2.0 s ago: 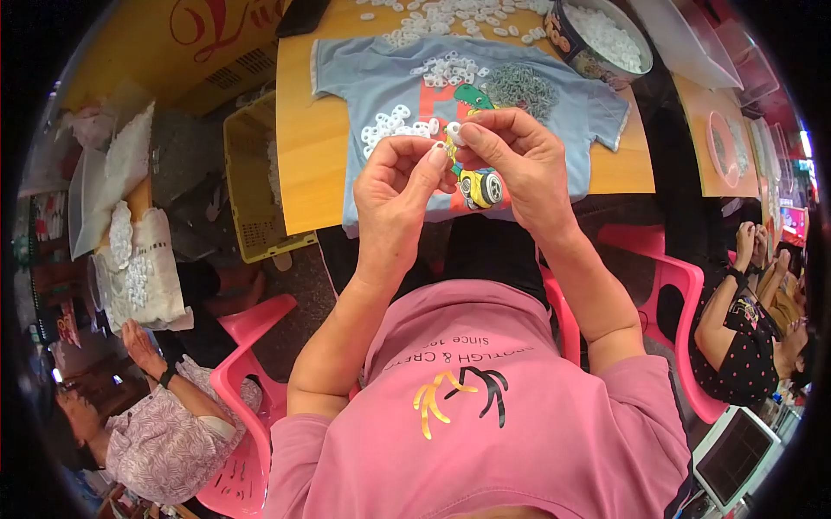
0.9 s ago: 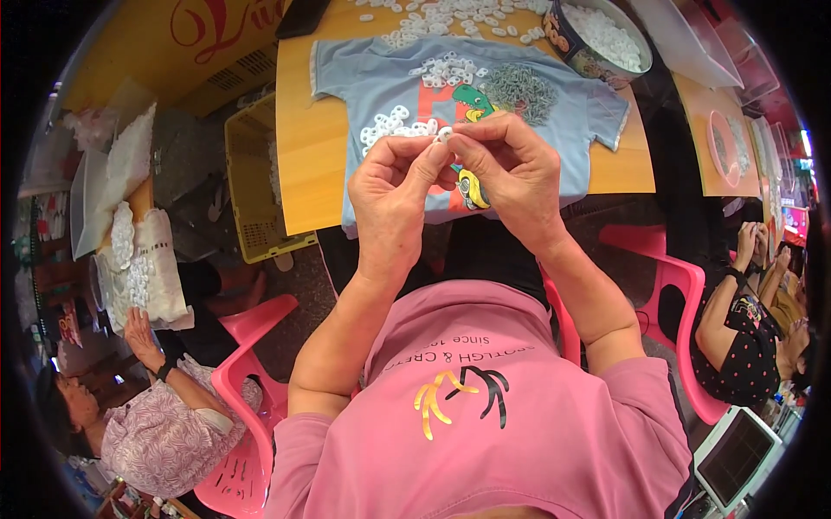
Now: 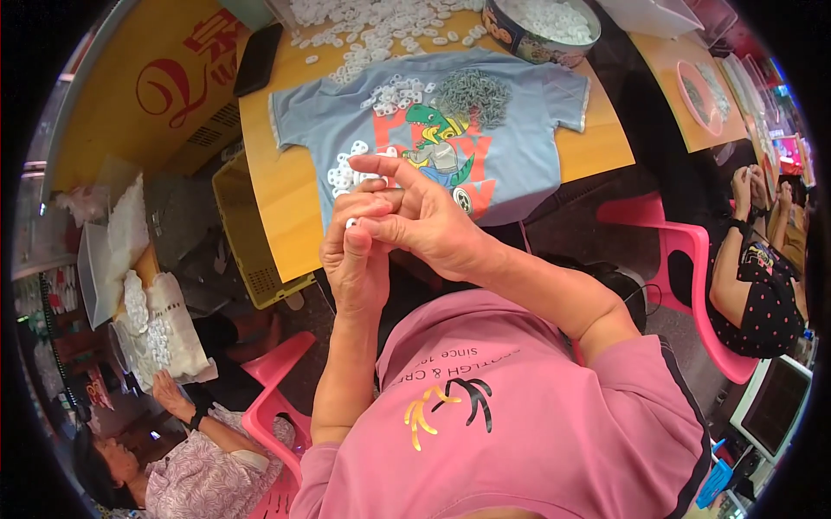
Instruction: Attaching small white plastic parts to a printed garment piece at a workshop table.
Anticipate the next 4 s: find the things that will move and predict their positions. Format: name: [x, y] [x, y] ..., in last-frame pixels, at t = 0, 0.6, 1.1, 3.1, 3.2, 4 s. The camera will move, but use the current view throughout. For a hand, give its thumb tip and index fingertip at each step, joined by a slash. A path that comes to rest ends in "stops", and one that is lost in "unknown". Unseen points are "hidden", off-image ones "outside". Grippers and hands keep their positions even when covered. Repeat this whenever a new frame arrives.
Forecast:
small white plastic base piece: [352, 224] [217, 221] hidden hidden hidden hidden
white oval plastic cover: [352, 223] [217, 221] hidden hidden hidden hidden
left hand: [354, 238]/[381, 206] [228, 212]/[217, 203] [324, 191]/[304, 171] [436, 187]/[437, 181] stops
right hand: [369, 220]/[357, 163] [460, 131]/[453, 122] [393, 109]/[401, 103] [497, 138]/[498, 132] [498, 137]/[498, 131] [478, 125]/[480, 119]

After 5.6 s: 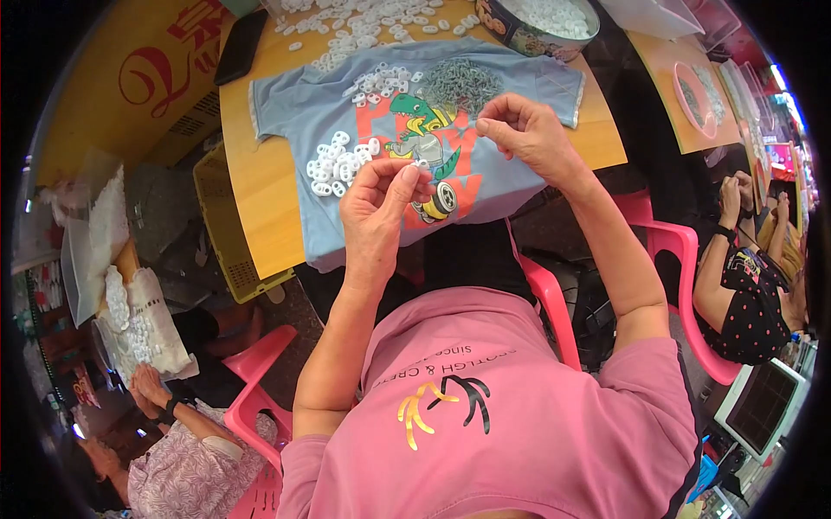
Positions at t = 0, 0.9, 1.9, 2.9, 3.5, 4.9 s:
small white plastic base piece: [421, 165] [398, 163] [402, 167] [423, 192] [397, 200] [375, 168]
small metal spring clip: [469, 127] [404, 159] [402, 161] [427, 191] hidden hidden
left hand: [411, 169]/[415, 166] [395, 166]/[396, 163] [402, 172]/[402, 167] [416, 195]/[426, 191] [397, 207]/[399, 203] [367, 174]/[373, 161]
right hand: [479, 124]/[482, 125] [415, 159]/[410, 159] [412, 155]/[410, 158] [437, 187]/[443, 180] [404, 198]/[415, 197] [403, 153]/[390, 146]

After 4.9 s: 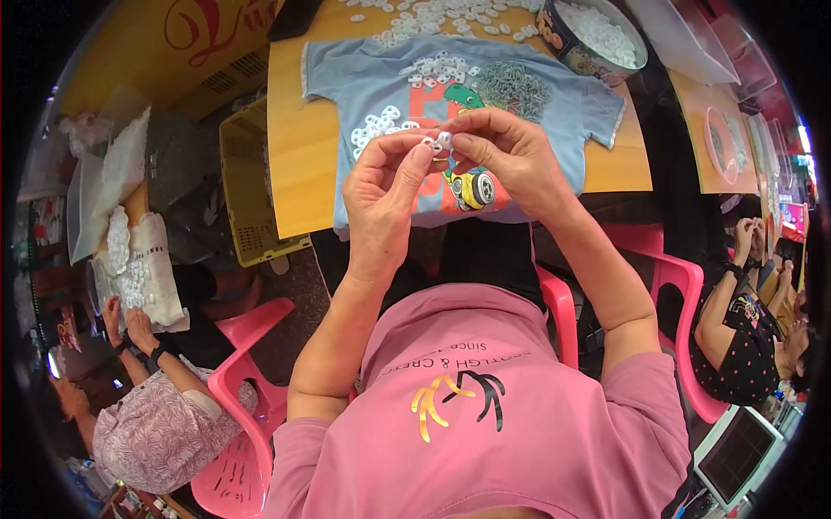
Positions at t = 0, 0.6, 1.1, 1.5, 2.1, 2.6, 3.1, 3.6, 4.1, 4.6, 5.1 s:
small white plastic base piece: [430, 144] [428, 147] [428, 143] [433, 140] [432, 139] [435, 139] [378, 184] [275, 162] hidden hidden hidden
white oval plastic cover: [444, 139] [452, 143] [451, 123] [450, 128] [438, 133] [437, 134] [378, 181] [275, 162] hidden hidden hidden
small white plastic base piece: hidden hidden hidden hidden hidden hidden hidden hidden hidden [443, 130] [454, 162]
left hand: [423, 147]/[429, 138] [426, 154]/[427, 142] [426, 150]/[427, 147] [432, 146]/[430, 147] [430, 145]/[433, 144] [425, 147]/[430, 143] [376, 194]/[408, 169] [290, 156]/[285, 140] [272, 161]/[262, 143] [431, 139]/[439, 137] [448, 160]/[457, 161]
right hand: [459, 136]/[444, 128] [455, 147]/[442, 130] [463, 129]/[453, 121] [460, 131]/[453, 119] [453, 140]/[446, 122] [454, 144]/[445, 126] [403, 183]/[401, 126] [426, 112]/[422, 102] [432, 83]/[439, 77] [458, 130]/[454, 131] [464, 173]/[469, 162]

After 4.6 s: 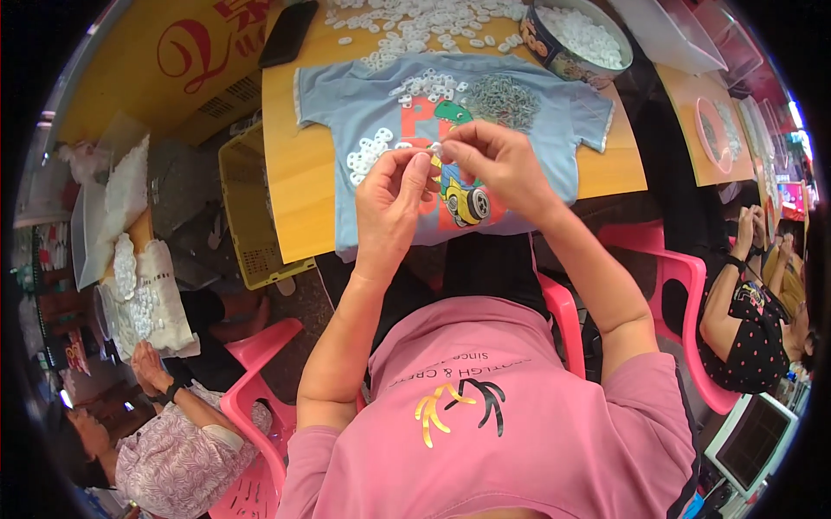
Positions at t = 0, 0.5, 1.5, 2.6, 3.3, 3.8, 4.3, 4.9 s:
small white plastic base piece: [435, 149] [448, 180] hidden [445, 183] [443, 184] [443, 185] [447, 183] [459, 183]
small metal spring clip: hidden hidden hidden hidden [521, 132] [515, 137] [516, 140] [464, 177]
left hand: [424, 159]/[432, 156] [442, 179]/[451, 179] unknown
right hand: [449, 148]/[446, 148] [458, 190]/[462, 179] [519, 140]/[520, 134] [529, 134]/[532, 130] [533, 135]/[516, 122] [527, 139]/[512, 130] [527, 142]/[512, 134] [474, 181]/[468, 166]

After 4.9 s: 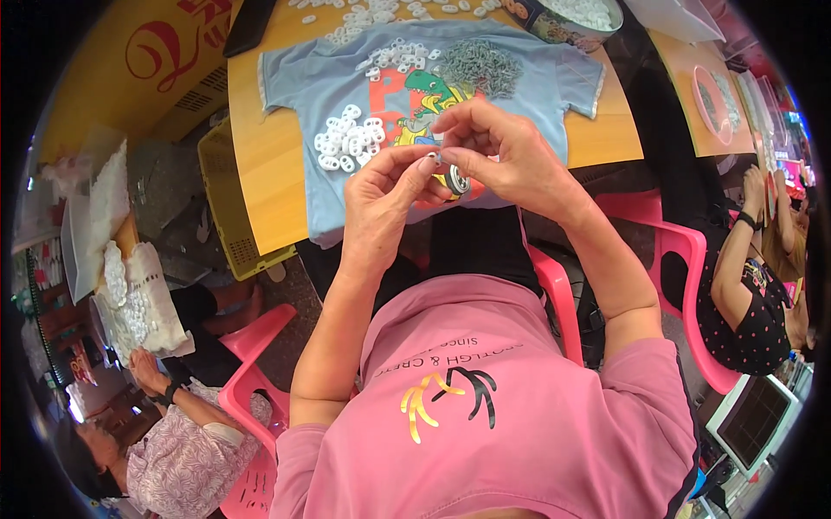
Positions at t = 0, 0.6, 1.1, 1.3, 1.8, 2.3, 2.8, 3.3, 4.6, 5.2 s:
small white plastic base piece: [434, 157] [424, 154] [427, 158] [428, 157] [424, 155] [414, 146] [419, 164] [392, 167] [393, 146] [393, 144]
small metal spring clip: [439, 151] [441, 142] [432, 149] [433, 148] [425, 149] [419, 139] hidden hidden hidden hidden
left hand: [428, 159]/[433, 151] [417, 156]/[424, 155] [422, 158]/[427, 159] [422, 159]/[427, 160] [422, 158]/[424, 161] [408, 148]/[413, 150] [414, 168]/[419, 170] [392, 174]/[396, 175] [388, 150]/[395, 151] [389, 148]/[396, 149]
right hand: [450, 154]/[442, 139] [450, 137]/[443, 147] [440, 140]/[437, 153] [442, 136]/[438, 152] [432, 146]/[436, 151] [430, 134]/[431, 139] [431, 163]/[443, 158] [404, 160]/[410, 162] [415, 128]/[394, 126] [418, 134]/[403, 123]

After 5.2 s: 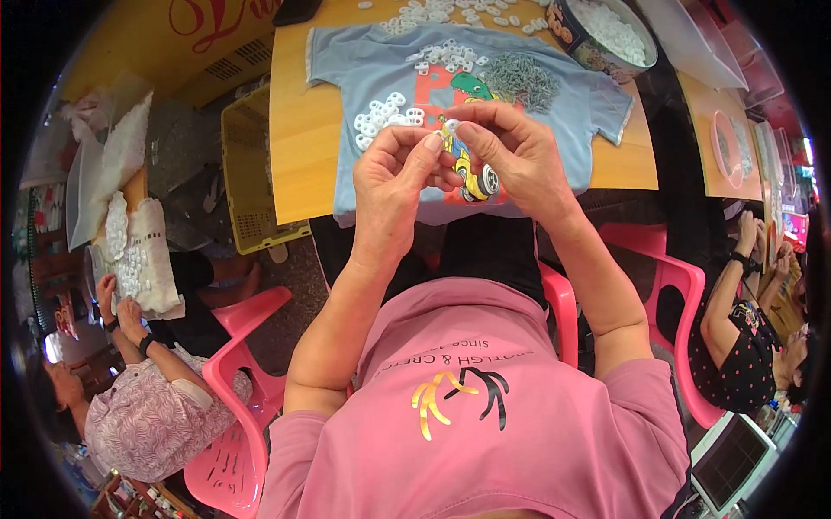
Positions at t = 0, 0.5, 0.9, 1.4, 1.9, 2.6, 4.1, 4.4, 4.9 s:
small white plastic base piece: [438, 134] [437, 129] [426, 158] [379, 187] [359, 178] hidden hidden hidden hidden
white oval plastic cover: [453, 126] [440, 125] [428, 155] [379, 185] [359, 175] hidden hidden hidden hidden
left hand: [435, 136]/[439, 139] [434, 133]/[438, 134] [426, 158]/[449, 135] [377, 200]/[413, 176] [344, 179]/[383, 154] [271, 151]/[255, 134] [451, 172]/[452, 166] stops
right hand: [464, 128]/[450, 116] [453, 131]/[443, 115] [448, 150]/[435, 103] [395, 188]/[394, 125] [398, 164]/[378, 132] [423, 68]/[429, 61] [468, 174]/[466, 167] [524, 124]/[523, 114] [514, 128]/[518, 119]

